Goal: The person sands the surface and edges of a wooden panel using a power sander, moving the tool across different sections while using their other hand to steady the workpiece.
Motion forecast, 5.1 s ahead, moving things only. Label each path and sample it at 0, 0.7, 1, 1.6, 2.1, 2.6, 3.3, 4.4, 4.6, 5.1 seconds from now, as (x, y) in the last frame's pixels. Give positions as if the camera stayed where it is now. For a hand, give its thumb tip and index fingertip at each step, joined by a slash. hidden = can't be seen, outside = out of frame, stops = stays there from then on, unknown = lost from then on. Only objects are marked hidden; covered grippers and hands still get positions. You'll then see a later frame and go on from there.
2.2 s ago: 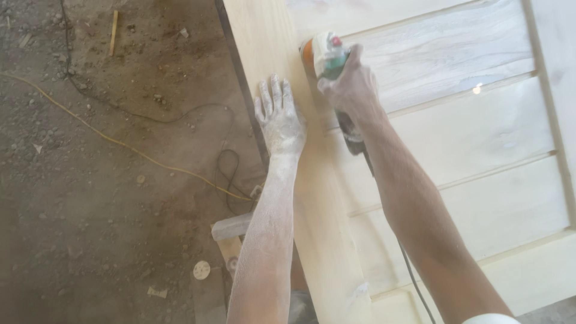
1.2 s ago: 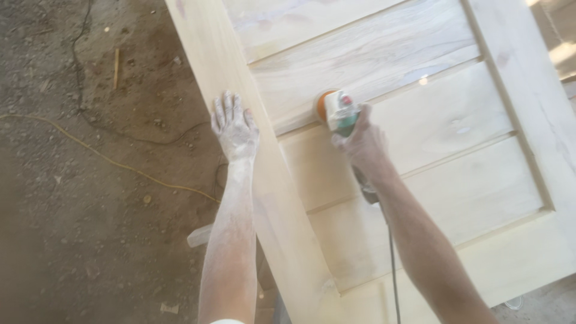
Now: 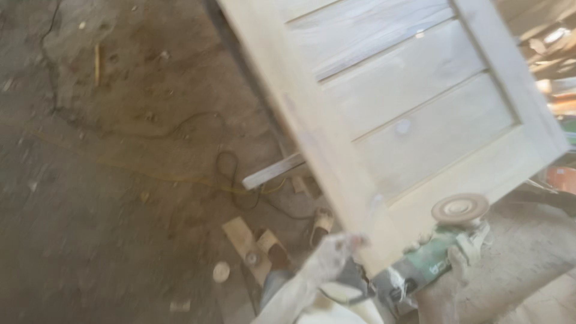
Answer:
green corded power sander with orange disc: (434, 257) (383, 196) (332, 176) (150, 148) (155, 134) (332, 87) (426, 48) (423, 46) (420, 47) (408, 52)
left hand: (360, 237)/(361, 233) (165, 248)/(159, 240) (204, 229)/(205, 218) (92, 164)/(111, 151) (99, 156)/(120, 139) (224, 38)/(232, 15) outside stops
right hand: (432, 237)/(420, 221) (408, 187)/(387, 177) (354, 168)/(341, 157) (161, 131)/(189, 119) (170, 123)/(185, 124) (325, 77)/(345, 79) (416, 39)/(444, 46) (415, 35)/(439, 43) (412, 36)/(436, 45) (399, 41)/(424, 51)

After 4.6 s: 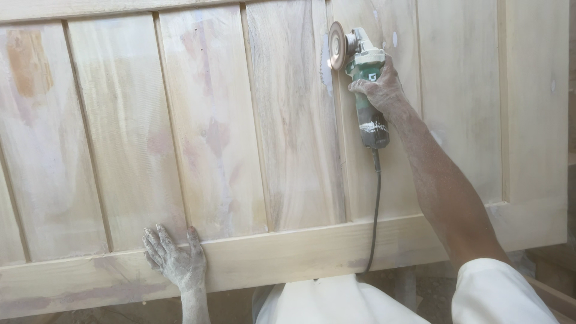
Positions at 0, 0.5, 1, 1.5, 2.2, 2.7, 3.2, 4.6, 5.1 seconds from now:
green corded power sander with orange disc: (367, 81) (368, 102) (371, 121) (380, 180) (382, 250) (320, 222) (292, 223) (209, 235) (264, 227)
left hand: (193, 229)/(157, 226) (192, 230)/(156, 226) (193, 230)/(157, 226) (194, 231)/(158, 227) (301, 195)/(299, 166) (319, 291)/(308, 253) (300, 285)/(297, 252) (205, 249)/(226, 228) (257, 244)/(273, 224)
right hand: (350, 87)/(372, 55) (352, 109)/(373, 78) (353, 129)/(376, 99) (366, 184)/(382, 155) (403, 245)/(375, 225) (312, 222)/(317, 197) (285, 227)/(283, 204) (215, 248)/(210, 215) (268, 245)/(270, 209)

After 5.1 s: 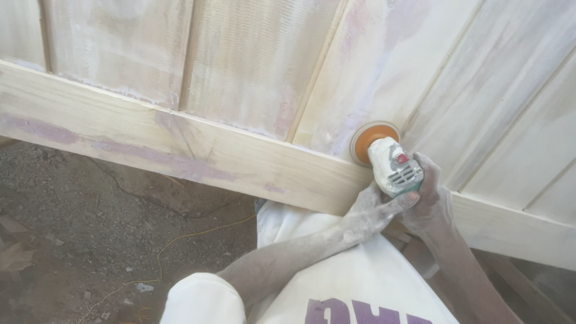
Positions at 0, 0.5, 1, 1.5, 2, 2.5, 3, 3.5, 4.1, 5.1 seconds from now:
green corded power sander with orange disc: (398, 173) (398, 133) (479, 2) (390, 137) (442, 68) outside (386, 75) (409, 28) outside outside
left hand: (414, 197)/(399, 171) (417, 151)/(415, 136) (519, 2)/(478, 23) (414, 155)/(407, 139) (478, 80)/(459, 77) outside (419, 82)/(414, 73) (440, 40)/(430, 45) outside outside
right hand: (383, 191)/(418, 155) (390, 157)/(422, 114) (446, 28)/outside (383, 160)/(414, 110) (425, 93)/(468, 43) outside (383, 106)/(414, 45) (391, 66)/(430, 1) (419, 2)/outside outside

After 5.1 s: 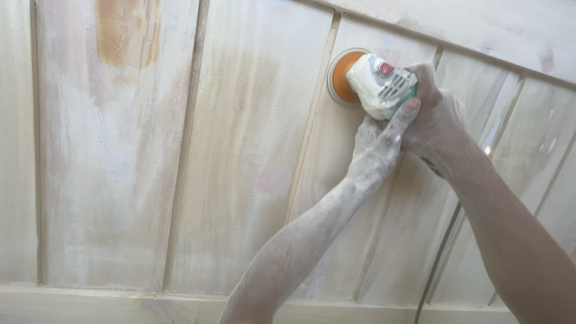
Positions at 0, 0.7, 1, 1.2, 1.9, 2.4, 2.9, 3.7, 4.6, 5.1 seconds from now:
green corded power sander with orange disc: (389, 90) (377, 73) (391, 58) (425, 67) (351, 54) (433, 71) (471, 93) (399, 120) (408, 70) (377, 181)
left hand: (418, 106)/(400, 101) (398, 93)/(379, 92) (413, 73)/(386, 74) (449, 85)/(419, 94) (371, 73)/(354, 76) (458, 89)/(423, 89) (494, 110)/(448, 108) (421, 145)/(408, 130) (433, 93)/(407, 84) (399, 209)/(390, 192)
right hand: (372, 119)/(406, 79) (367, 105)/(402, 70) (380, 85)/(417, 54) (404, 92)/(431, 66) (356, 76)/(383, 51) (419, 96)/(451, 66) (444, 115)/(485, 90) (395, 143)/(419, 107) (397, 103)/(422, 62) (371, 202)/(396, 164)

